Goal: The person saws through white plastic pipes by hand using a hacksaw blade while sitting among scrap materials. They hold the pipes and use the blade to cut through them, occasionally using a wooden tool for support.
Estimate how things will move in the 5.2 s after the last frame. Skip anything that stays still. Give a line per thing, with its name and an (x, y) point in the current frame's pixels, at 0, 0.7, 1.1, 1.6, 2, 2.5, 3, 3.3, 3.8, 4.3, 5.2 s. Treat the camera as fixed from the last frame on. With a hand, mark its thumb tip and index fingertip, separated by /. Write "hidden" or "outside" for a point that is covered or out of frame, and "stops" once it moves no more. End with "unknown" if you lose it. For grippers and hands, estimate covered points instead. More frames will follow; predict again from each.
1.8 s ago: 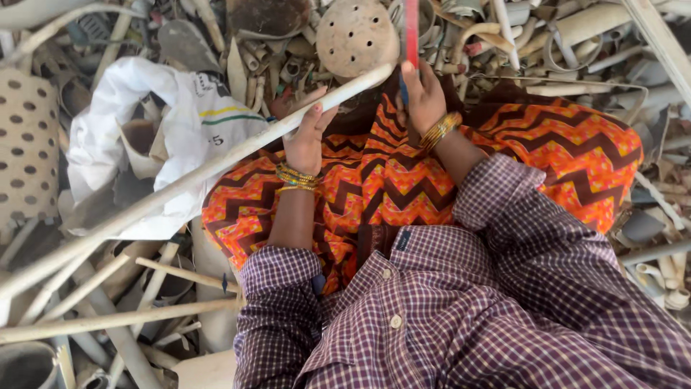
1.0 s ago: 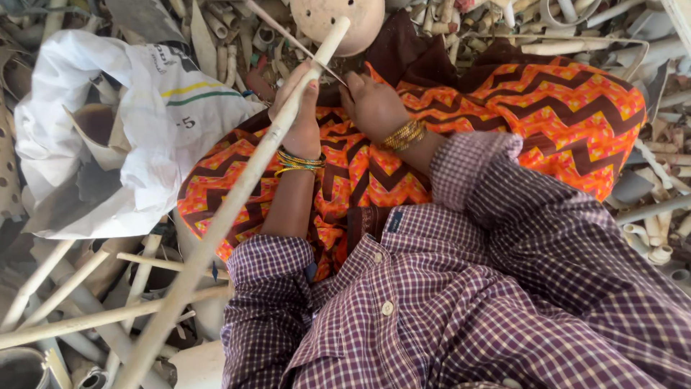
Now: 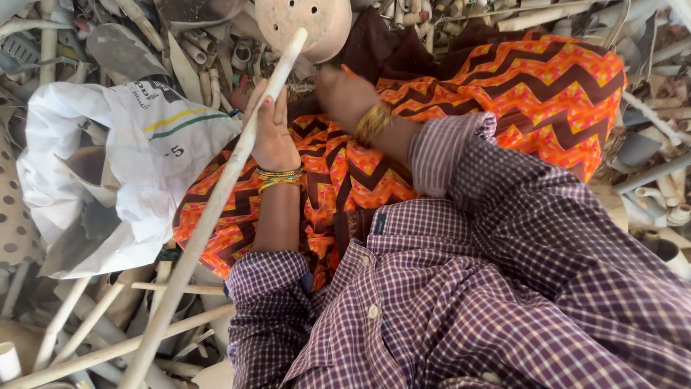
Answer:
long white plastic pipe: (216, 207) (212, 203) (201, 198) (211, 202) (215, 206) (218, 198) (215, 197) (210, 199) (217, 199) (208, 196) (211, 200)
red hacksaw blade: (262, 44) (275, 29) (279, 28) (284, 27) (288, 26) (265, 46) (265, 41) (291, 31) (331, 16) (325, 16) (309, 18)
left hand: (264, 101)/(265, 84) (263, 102)/(267, 84) (275, 105)/(280, 86) (273, 98)/(272, 78) (288, 104)/(283, 100) (280, 106)/(277, 107) stops
right hand: (319, 84)/(329, 81) (321, 85)/(331, 82) (326, 88)/(332, 84) (333, 66)/(339, 59) (330, 72)/(339, 67) (322, 82)/(332, 79) (323, 79)/(332, 76) (325, 80)/(332, 78) (340, 58)/(340, 65) (338, 51)/(339, 65) (328, 66)/(336, 69)

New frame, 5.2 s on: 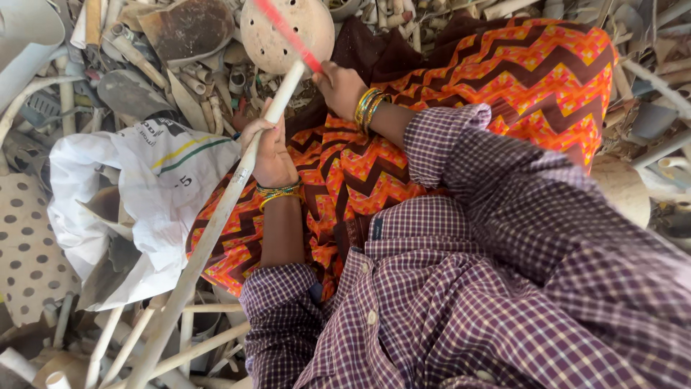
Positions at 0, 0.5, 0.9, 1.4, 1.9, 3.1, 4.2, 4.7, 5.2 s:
long white plastic pipe: (216, 224) (215, 222) (214, 222) (216, 217) (214, 215) (208, 209) (206, 218) (190, 221) (207, 219)
red hacksaw blade: (288, 35) (290, 39) (284, 42) (283, 39) (266, 52) (250, 56) (305, 34) (297, 38) (256, 66)
left hand: (271, 125)/(268, 124) (270, 124)/(269, 123) (270, 123)/(267, 120) (276, 123)/(273, 120) (274, 125)/(272, 121) (258, 117)/(260, 104) (271, 112)/(275, 106) (260, 114)/(280, 124) (254, 121)/(270, 128)
right hand: (313, 77)/(322, 78) (313, 71)/(320, 70) (315, 72)/(325, 79) (316, 74)/(326, 75) (312, 82)/(320, 82) (310, 84)/(318, 83) (322, 65)/(331, 65) (319, 69)/(330, 71) (310, 93)/(320, 91)

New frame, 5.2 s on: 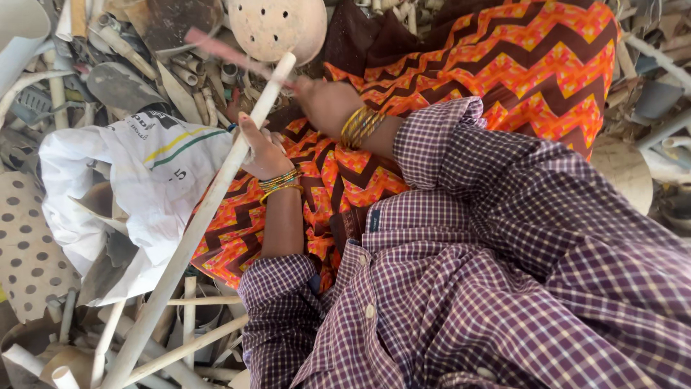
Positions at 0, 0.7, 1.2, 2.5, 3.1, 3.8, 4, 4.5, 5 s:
long white plastic pipe: (201, 219) (215, 220) (218, 215) (226, 215) (224, 226) (215, 210) stops
red hacksaw blade: (242, 61) (235, 43) (226, 34) (260, 23) (262, 25) (231, 80) (238, 48) (257, 33) (239, 43)
left hand: (243, 117)/(260, 124) (250, 119)/(259, 122) (250, 117)/(256, 121) (239, 112)/(249, 106) (255, 112)/(247, 94) (237, 108)/(244, 97) (240, 108)/(242, 97) (246, 109)/(247, 100) (246, 110)/(253, 106)
right hand: (300, 87)/(310, 83) (300, 85)/(309, 83) (297, 79)/(294, 71) (301, 66)/(310, 63) (302, 68)/(316, 71) (294, 94)/(304, 88) (300, 85)/(305, 81) (303, 78)/(310, 76) (297, 88)/(305, 85)

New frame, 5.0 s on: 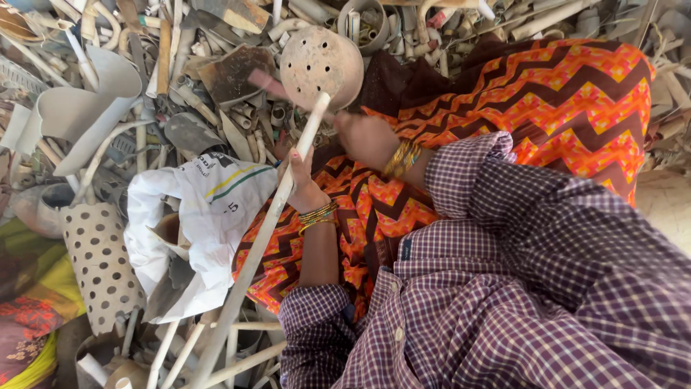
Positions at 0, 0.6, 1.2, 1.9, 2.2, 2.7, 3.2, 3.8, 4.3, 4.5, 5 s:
long white plastic pipe: (261, 240) (259, 244) (252, 243) (259, 248) (262, 246) (249, 271) (280, 234) (278, 250) (260, 254) (276, 241) (280, 238)
red hacksaw blade: (289, 96) (301, 88) (286, 88) (299, 92) (279, 120) (303, 91) (330, 64) (324, 81) (316, 78) (329, 66) (332, 74)
left hand: (292, 152)/(298, 148) (288, 154)/(293, 155) (285, 154)/(292, 155) (286, 156)/(292, 154) (288, 154)/(294, 155) (308, 139)/(314, 141) (316, 115)/(322, 118) (320, 114)/(328, 118) (323, 109)/(333, 112) stops
right hand: (337, 132)/(345, 130) (335, 124)/(346, 122) (340, 133)/(342, 125) (333, 128)/(341, 124) (333, 144)/(339, 136) (341, 127)/(343, 121) (350, 101)/(358, 92) (355, 105)/(365, 95) (355, 102)/(360, 93) (357, 98)/(367, 90) (361, 100)/(372, 92)

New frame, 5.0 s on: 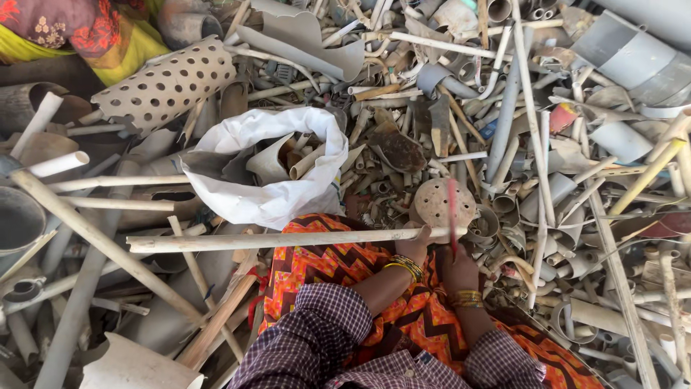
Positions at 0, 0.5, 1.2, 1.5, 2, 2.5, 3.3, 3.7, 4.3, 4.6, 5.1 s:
long white plastic pipe: (298, 239) (297, 240) (296, 230) (302, 231) (308, 234) (335, 215) (320, 227) (306, 254) (296, 260) (295, 263) (287, 265)
red hacksaw blade: (452, 216) (448, 221) (451, 214) (445, 220) (444, 223) (504, 236) (501, 234) (488, 217) (462, 221) (465, 223) (460, 219)
left hand: (427, 225)/(426, 231) (430, 225)/(429, 231) (430, 223)/(427, 228) (429, 226)/(419, 229) (428, 227)/(416, 231) (444, 230)/(438, 233) (458, 246)/(454, 240) (447, 233)/(445, 228) (441, 229)/(439, 225) stops
right hand: (450, 246)/(456, 250) (450, 247)/(456, 250) (447, 245)/(453, 246) (448, 248)/(453, 248) (451, 250)/(455, 250) (491, 242)/(484, 253) (486, 239)/(479, 249) (474, 245)/(467, 250) (455, 249)/(460, 249) (454, 249)/(460, 248) (451, 248)/(454, 248)

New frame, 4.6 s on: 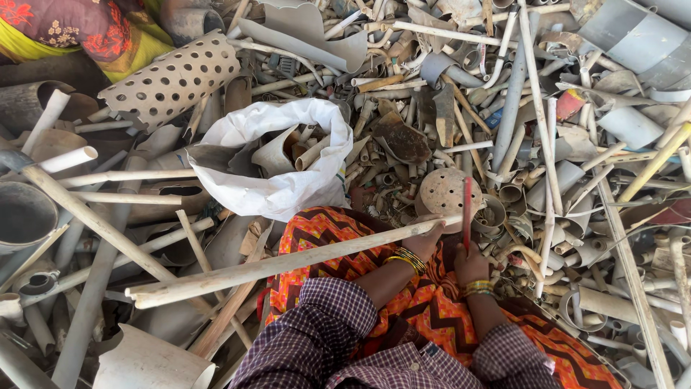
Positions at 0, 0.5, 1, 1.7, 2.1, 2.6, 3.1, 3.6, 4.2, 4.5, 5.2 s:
long white plastic pipe: (297, 258) (288, 260) (277, 254) (282, 266) (280, 260) (283, 256) (280, 250) (279, 249) (256, 258) (273, 246) (286, 240)
red hacksaw blade: (468, 215) (463, 212) (446, 207) (463, 207) (445, 213) (448, 215) (455, 211) (455, 213) (442, 200) (486, 207) (456, 200)
left hand: (443, 223)/(442, 218) (440, 224)/(440, 218) (439, 219)/(435, 213) (437, 223)/(435, 217) (434, 224)/(432, 218) (434, 226)/(432, 220) (433, 226)/(431, 221) (428, 227)/(428, 222) (425, 226)/(422, 217) (422, 216)/(422, 212) (415, 211)/(416, 214)
right hand: (457, 242)/(463, 241) (454, 241)/(457, 240) (451, 239)/(455, 236) (451, 238)/(455, 238) (445, 242)/(450, 240) (445, 243)/(448, 246) (447, 241)/(451, 242) (443, 241)/(447, 241) (443, 241)/(447, 237) (468, 238)/(468, 244) (451, 235)/(454, 239)

